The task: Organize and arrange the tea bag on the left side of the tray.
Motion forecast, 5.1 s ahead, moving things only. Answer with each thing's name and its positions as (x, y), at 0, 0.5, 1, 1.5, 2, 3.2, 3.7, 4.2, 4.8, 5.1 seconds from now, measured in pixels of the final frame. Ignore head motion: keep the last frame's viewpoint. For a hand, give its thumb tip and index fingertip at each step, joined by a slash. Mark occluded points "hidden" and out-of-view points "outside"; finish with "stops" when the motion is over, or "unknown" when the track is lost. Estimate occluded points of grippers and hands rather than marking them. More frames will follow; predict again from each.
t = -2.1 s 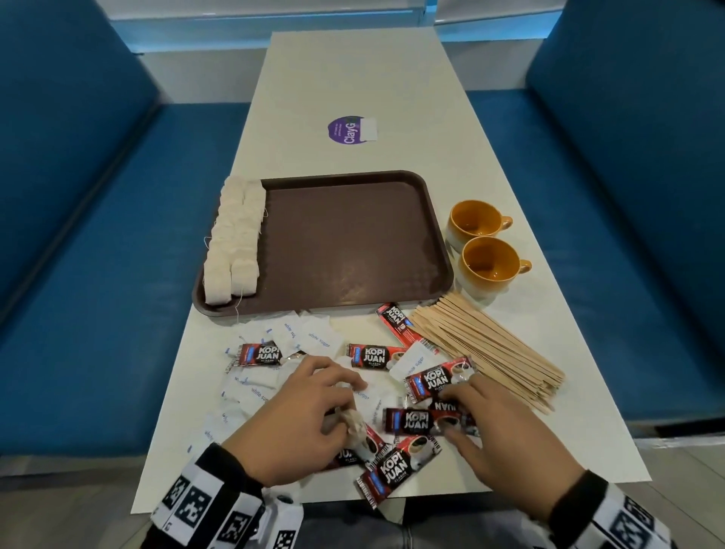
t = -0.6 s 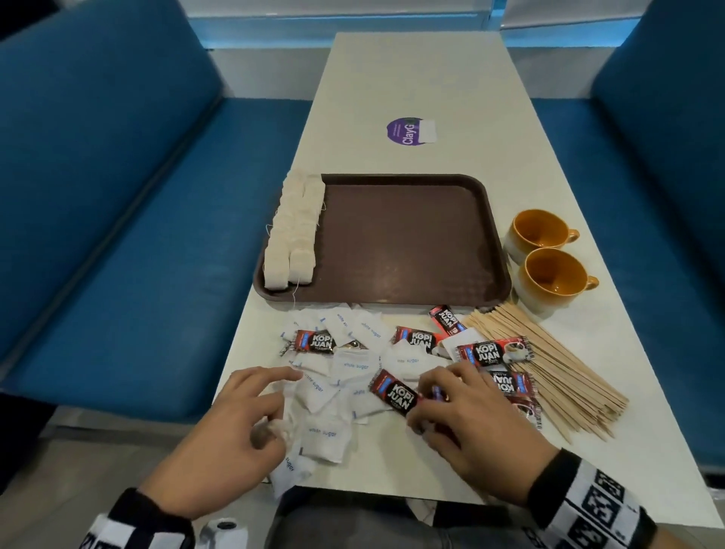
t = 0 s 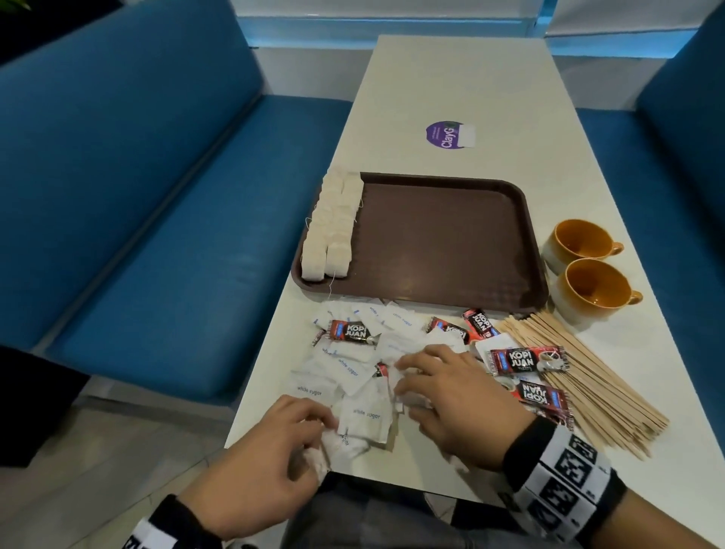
white tea bag: (315, 461) (330, 436) (310, 437) (309, 437) (307, 474) (342, 353) (336, 354) (304, 364) (315, 393) (320, 388)
Kopi Juan coffee sachet: (382, 370) hidden hidden hidden hidden (403, 375) (402, 371) (402, 371) (367, 364) (376, 374)
Kopi Juan coffee sachet: hidden hidden hidden hidden hidden (467, 473) (465, 480) (494, 451) stops
pile of white sugar packets: (357, 379) (367, 376) (354, 382) (355, 383) (358, 377) (373, 370) (391, 368) (367, 373) (355, 382) (360, 381)
left hand: (310, 465)/(311, 470) (325, 444)/(319, 446) (307, 443)/(296, 446) (302, 450)/(297, 449) (305, 473)/(321, 471) (339, 354)/(332, 364) (332, 355)/(333, 358) (306, 375)/(301, 382) (315, 404)/(310, 406) (320, 400)/(312, 403)
right hand: (406, 404)/(390, 387) (396, 399)/(377, 370) (363, 393)/(356, 355) (386, 389)/(389, 373) (405, 423)/(393, 414) (404, 376)/(398, 367) (446, 471)/(431, 444) (431, 380)/(434, 380) (389, 375)/(372, 358) (389, 370)/(394, 362)

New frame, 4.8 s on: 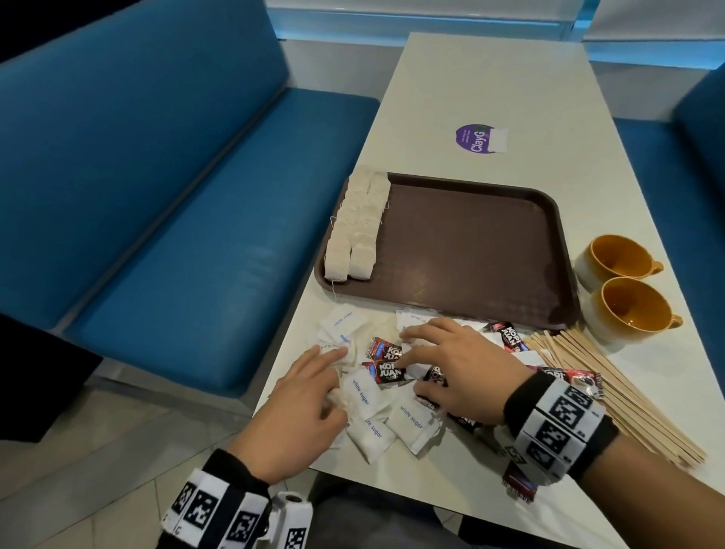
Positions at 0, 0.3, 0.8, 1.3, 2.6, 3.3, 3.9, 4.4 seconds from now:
white tea bag: (336, 398) (341, 394) (369, 401) (359, 388) (342, 325) (275, 404) (288, 416) (294, 431)
pile of white sugar packets: (377, 391) (383, 389) (389, 394) (384, 400) (372, 409) (352, 398) (354, 396) (361, 391)
left hand: (336, 410)/(330, 411) (341, 407)/(333, 409) (362, 405)/(365, 410) (351, 391)/(356, 395) (339, 332)/(343, 322) (266, 400)/(282, 396) (289, 418)/(291, 428) (287, 433)/(288, 440)
right hand: (412, 385)/(394, 366) (412, 380)/(417, 371) (411, 369)/(427, 359) (389, 339)/(381, 328) (363, 320)/(370, 309) (350, 358)/(349, 354) (354, 333)/(334, 320) (385, 337)/(375, 338)

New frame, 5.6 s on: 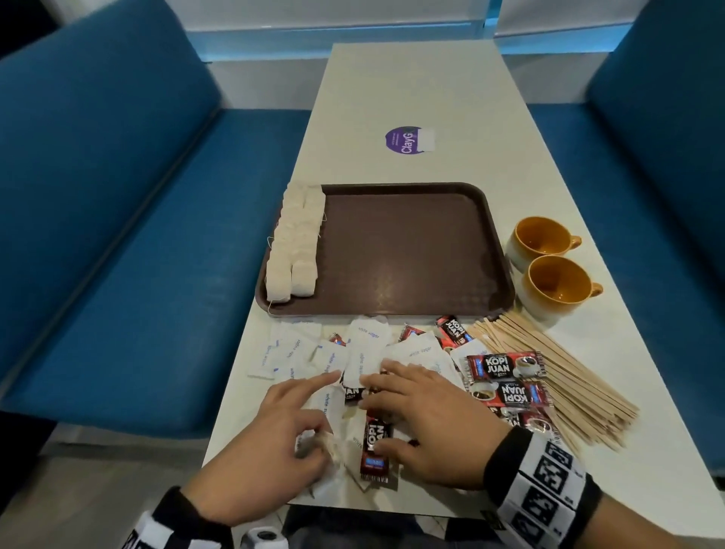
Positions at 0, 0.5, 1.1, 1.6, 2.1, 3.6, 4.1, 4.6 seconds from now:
white tea bag: (321, 447) (348, 505) (381, 456) (400, 416) (358, 351) (245, 311) (247, 297) (246, 283)
Kopi Juan coffee sachet: (376, 446) (368, 419) stops
pile of white sugar packets: (357, 368) (335, 374) (360, 376) (346, 371) (341, 416) stops
left hand: (323, 451)/(326, 459) (349, 500)/(362, 500) (378, 461)/(382, 469) (396, 416)/(388, 422) (352, 344)/(355, 348) (246, 317)/(254, 313) (252, 296)/(255, 298) (253, 283)/(259, 286)
right hand: (372, 441)/(355, 393) (355, 373)/(341, 349) (489, 473)/(469, 449) (481, 473)/(457, 431) (405, 365)/(401, 349) (302, 274)/(306, 275) (278, 263)/(285, 263) (288, 251)/(293, 255)

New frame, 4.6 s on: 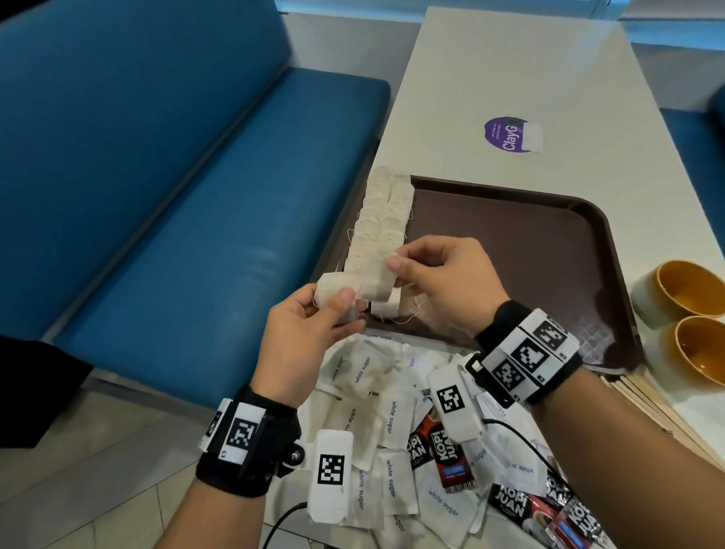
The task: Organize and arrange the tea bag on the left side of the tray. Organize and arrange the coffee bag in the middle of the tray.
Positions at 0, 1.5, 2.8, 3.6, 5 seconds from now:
white tea bag: (335, 290) (342, 285) (350, 304) (356, 297) (363, 305)
white tea bag: (377, 278) (381, 272) (378, 306) (382, 300) (390, 311)
Kopi Juan coffee sachet: (450, 456) (450, 456) (450, 456) (450, 456) (423, 438)
left hand: (345, 292)/(348, 294) (337, 295)/(339, 290) (335, 314)/(347, 304) (345, 340)/(362, 309) (446, 457)/(439, 420)
right hand: (389, 260)/(392, 266) (384, 265)/(391, 271) (365, 290)/(364, 274) (385, 310)/(387, 310) (483, 422)/(506, 427)

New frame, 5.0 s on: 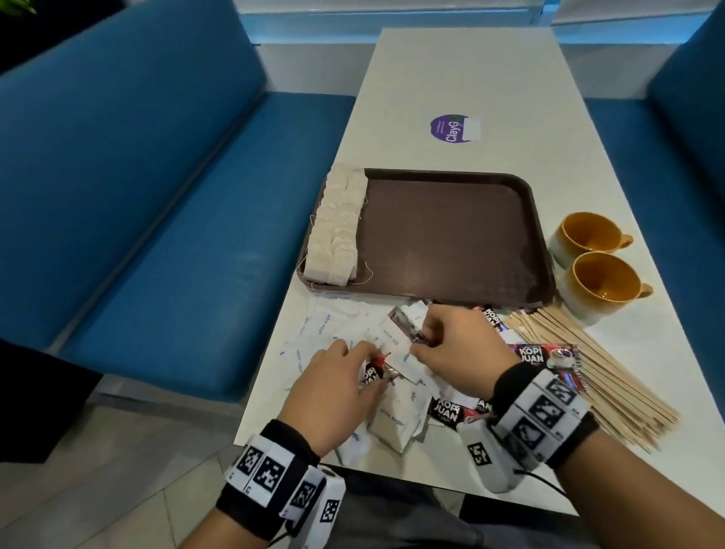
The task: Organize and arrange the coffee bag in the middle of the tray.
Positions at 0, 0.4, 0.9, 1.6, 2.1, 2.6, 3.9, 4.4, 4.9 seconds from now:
Kopi Juan coffee sachet: (381, 381) (381, 381) (381, 381) hidden hidden hidden (393, 353) (404, 320) (382, 332)
Kopi Juan coffee sachet: (375, 371) (392, 367) (419, 310) (468, 320) (440, 316) (414, 301) (410, 336) (393, 278) (365, 262)
left hand: (388, 377)/(383, 351) (404, 370)/(399, 363) (418, 317)/(408, 327) (507, 321)/(478, 321) (495, 321)/(467, 322) (431, 321)/(438, 318) (401, 364)/(406, 345) (424, 303)/(401, 304) (408, 263)/(394, 279)
right hand: (416, 347)/(432, 346) (547, 362)/(534, 348) (531, 411)/(520, 360) (475, 343)/(471, 349) (505, 356)/(507, 327) (527, 348)/(513, 331) (543, 390)/(530, 395) (509, 436)/(482, 400) (514, 373)/(529, 372)

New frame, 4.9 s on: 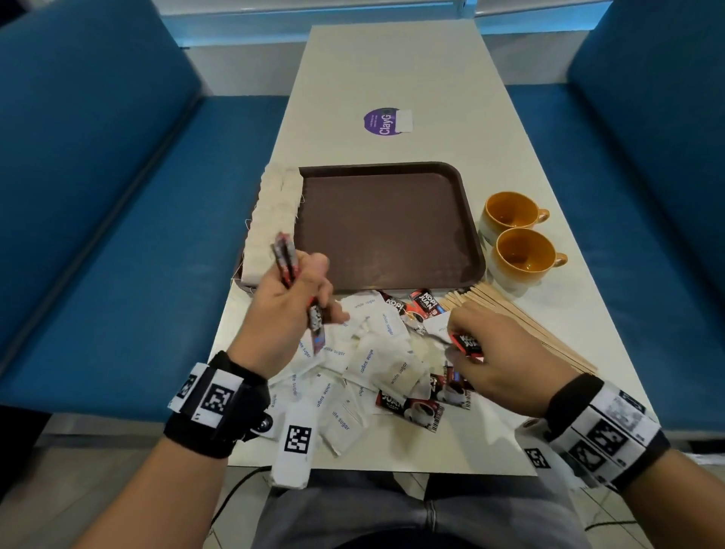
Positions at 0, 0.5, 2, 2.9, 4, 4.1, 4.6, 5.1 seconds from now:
Kopi Juan coffee sachet: (284, 260) (400, 396) (411, 310) (400, 320) (372, 320) (378, 320) (397, 320) (352, 309)
left hand: (328, 256)/(318, 274) (403, 414)/(430, 375) (421, 325)/(420, 326) (433, 370)/(431, 335) (402, 315)/(404, 330) (405, 322)/(398, 335) (406, 345)/(410, 332) (385, 298)/(397, 307)
right hand: (445, 351)/(456, 348) (503, 370)/(486, 367) (465, 348)/(454, 313) (417, 318)/(405, 275) (381, 286)/(375, 282) (378, 291)/(376, 267) (416, 274)/(406, 265) (411, 308)/(395, 308)

